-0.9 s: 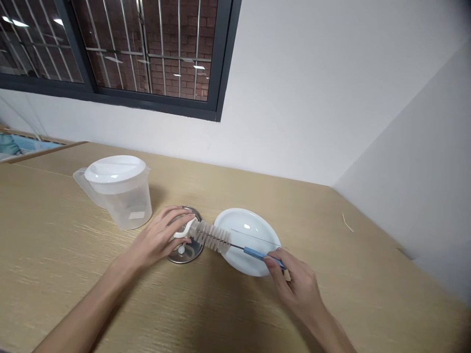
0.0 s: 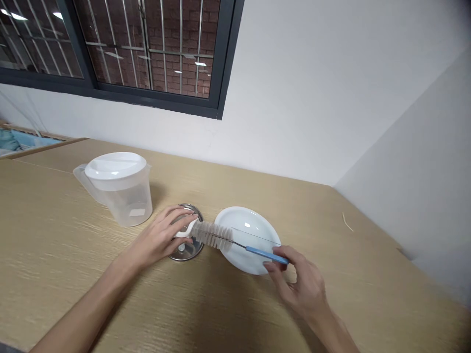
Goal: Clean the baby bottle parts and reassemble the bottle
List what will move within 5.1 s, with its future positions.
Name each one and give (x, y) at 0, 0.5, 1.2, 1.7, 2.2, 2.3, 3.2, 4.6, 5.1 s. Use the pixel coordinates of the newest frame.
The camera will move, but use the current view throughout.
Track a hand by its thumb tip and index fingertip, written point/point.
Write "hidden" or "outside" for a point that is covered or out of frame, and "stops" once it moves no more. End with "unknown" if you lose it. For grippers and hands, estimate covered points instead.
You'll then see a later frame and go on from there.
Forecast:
right hand: (271, 261)/(273, 254) (276, 260)/(274, 253) (276, 259)/(271, 253) (265, 259)/(266, 251) (273, 258)/(270, 262) (268, 259)/(266, 258) (272, 258)/(270, 253) (275, 257)/(273, 242) (273, 262)/(269, 256)

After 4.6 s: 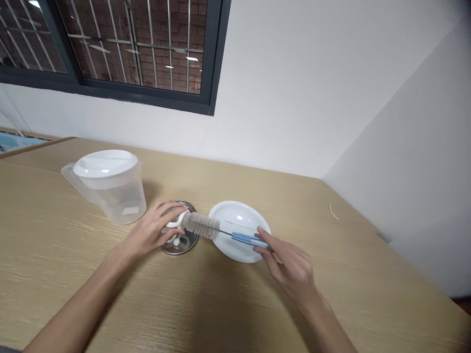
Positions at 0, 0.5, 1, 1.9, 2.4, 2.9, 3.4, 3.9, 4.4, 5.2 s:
right hand: (264, 244)/(260, 230) (262, 250)/(257, 244) (260, 250)/(258, 251) (270, 253)/(265, 250) (259, 247)/(261, 244) (265, 248)/(262, 253) (264, 246)/(259, 240) (262, 245)/(265, 240) (268, 246)/(269, 251) (260, 247)/(264, 241)

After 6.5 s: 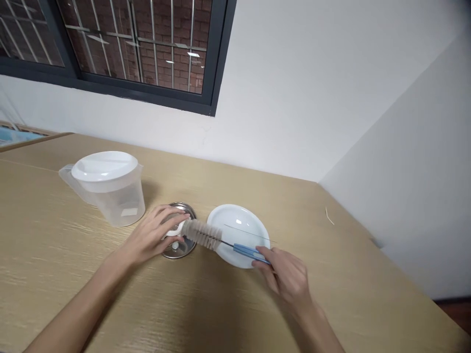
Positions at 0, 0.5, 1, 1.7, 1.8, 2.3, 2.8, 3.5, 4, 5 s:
left hand: (179, 236)/(187, 219) (186, 233)/(196, 215) (181, 238)/(192, 222) (176, 242)/(184, 222) (176, 242)/(183, 222) (178, 242)/(187, 223) (177, 242)/(185, 222) (177, 241)/(186, 224) (176, 242)/(182, 220) (174, 238)/(180, 216)
right hand: (258, 257)/(256, 252) (263, 255)/(263, 252) (256, 254)/(254, 253) (259, 266)/(247, 263) (257, 263)/(251, 257) (256, 257)/(255, 251) (256, 255)/(253, 250) (254, 257)/(252, 258) (257, 256)/(253, 253) (263, 258)/(254, 248)

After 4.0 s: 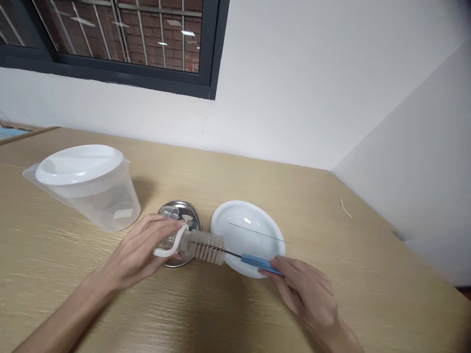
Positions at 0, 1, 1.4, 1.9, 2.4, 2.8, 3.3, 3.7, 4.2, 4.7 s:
right hand: (275, 268)/(270, 265) (284, 272)/(274, 263) (275, 266)/(269, 263) (277, 265)/(273, 260) (278, 266)/(272, 260) (286, 269)/(278, 267) (272, 269)/(275, 269) (279, 285)/(275, 271) (282, 274)/(279, 277) (274, 268)/(270, 263)

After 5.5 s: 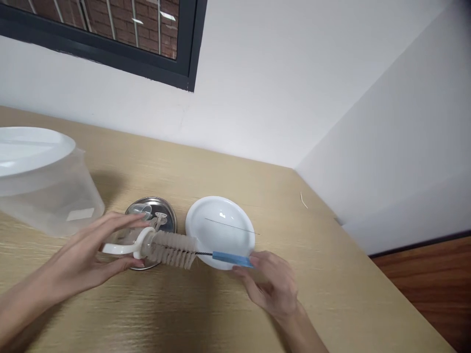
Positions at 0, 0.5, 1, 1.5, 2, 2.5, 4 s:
clear baby bottle with white handles: (124, 241) (128, 244) (129, 241) (112, 228) (172, 213) (211, 218) (212, 208)
bottle brush with blue handle: (199, 253) (200, 254) (213, 250) (274, 199) (261, 210) (255, 216) (256, 224)
left hand: (140, 256)/(146, 218) (141, 253)/(150, 221) (132, 244)/(149, 226) (135, 239)/(135, 211) (182, 225)/(194, 204) (219, 225)/(237, 230) (215, 220)/(240, 227)
right hand: (244, 265)/(248, 261) (241, 264)/(240, 259) (250, 255)/(252, 268) (304, 218)/(290, 229) (277, 222)/(279, 220) (267, 236)/(268, 231) (268, 232)/(270, 230)

